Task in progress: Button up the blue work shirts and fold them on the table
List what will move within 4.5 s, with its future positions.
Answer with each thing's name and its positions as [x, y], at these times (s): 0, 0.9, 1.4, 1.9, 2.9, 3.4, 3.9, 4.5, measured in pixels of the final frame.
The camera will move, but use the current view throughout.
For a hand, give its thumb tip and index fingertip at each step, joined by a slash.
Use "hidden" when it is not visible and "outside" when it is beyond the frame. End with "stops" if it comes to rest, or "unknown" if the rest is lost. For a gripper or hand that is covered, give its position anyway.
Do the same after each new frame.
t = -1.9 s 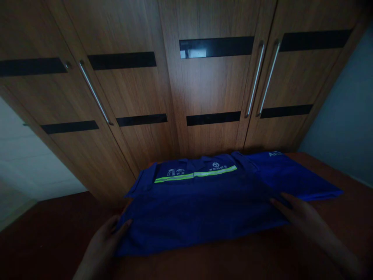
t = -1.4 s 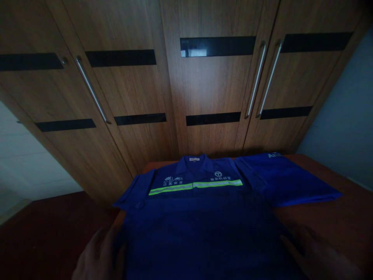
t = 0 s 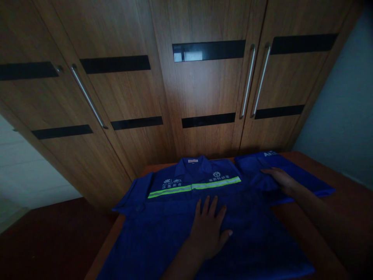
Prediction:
left hand: [234, 234]/[228, 207] [226, 228]/[220, 205] [133, 187]/[130, 191] unknown
right hand: [260, 168]/[258, 171] [235, 206]/[228, 191] [230, 198]/[227, 190] [229, 196]/[226, 186] [228, 198]/[223, 187] [221, 175]/[222, 168] [224, 165]/[222, 157] [248, 178]/[244, 176]

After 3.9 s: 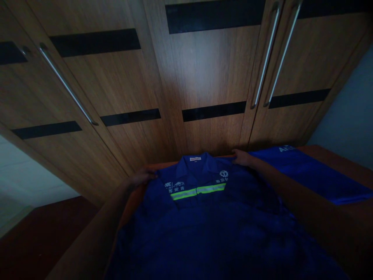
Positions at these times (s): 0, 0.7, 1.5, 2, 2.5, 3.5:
blue work shirt with reflective stripe: [204, 224] [205, 234] [215, 256] [213, 261] [213, 259] [221, 255]
right hand: [232, 162]/[229, 153] [268, 183]/[263, 179] outside/[256, 279] outside/[247, 269] [227, 264]/[211, 232] [305, 224]/[284, 227]

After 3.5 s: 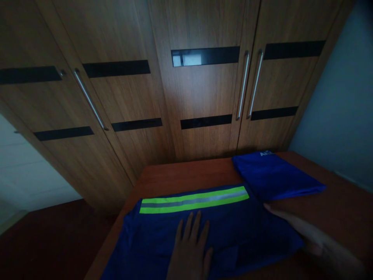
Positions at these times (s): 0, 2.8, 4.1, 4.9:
blue work shirt with reflective stripe: [207, 231] [193, 228] [187, 227] [195, 226]
right hand: [266, 204]/[255, 210] [212, 212]/[208, 198] [202, 241]/[197, 217] [202, 211]/[203, 193]

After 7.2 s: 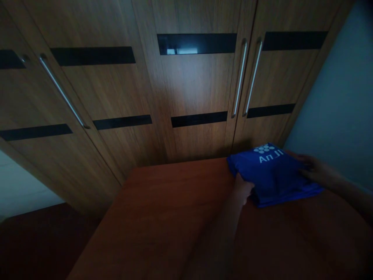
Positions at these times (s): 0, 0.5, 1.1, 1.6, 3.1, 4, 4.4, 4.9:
left hand: [258, 183]/[248, 168] [252, 201]/[239, 182] [195, 199]/[197, 189] [196, 205]/[204, 197] [195, 204]/[197, 190] stops

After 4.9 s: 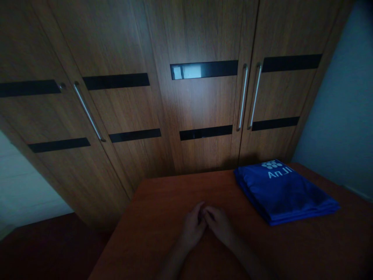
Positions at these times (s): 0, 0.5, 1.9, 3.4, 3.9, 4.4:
blue work shirt with reflective stripe: [284, 191] [284, 191] [284, 191] [284, 191] [280, 191] [238, 202]
blue work shirt with white logo: [293, 219] [293, 219] [293, 219] [293, 219] [291, 221] [244, 236]
left hand: [205, 218]/[206, 203] [204, 219]/[206, 204] [205, 219]/[212, 214] [222, 214]/[221, 204] [253, 192]/[254, 190] [212, 198]/[211, 193]

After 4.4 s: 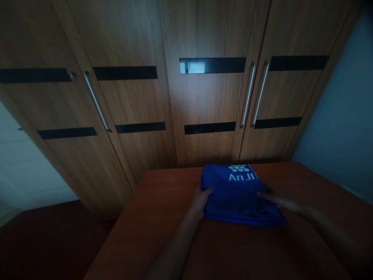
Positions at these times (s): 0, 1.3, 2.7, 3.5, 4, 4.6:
blue work shirt with reflective stripe: [238, 193] [202, 200] [205, 200] [206, 199] [205, 198] [228, 195]
blue work shirt with white logo: [242, 222] [205, 233] stops
left hand: [213, 188]/[213, 183] [177, 195]/[176, 195] [187, 196]/[188, 191] [186, 199]/[186, 187] [185, 195]/[186, 188] [184, 191]/[183, 184]
right hand: [255, 192]/[251, 185] [212, 200]/[210, 186] [193, 194]/[193, 188] [192, 188]/[190, 184] [194, 184]/[189, 183] [272, 164]/[268, 165]

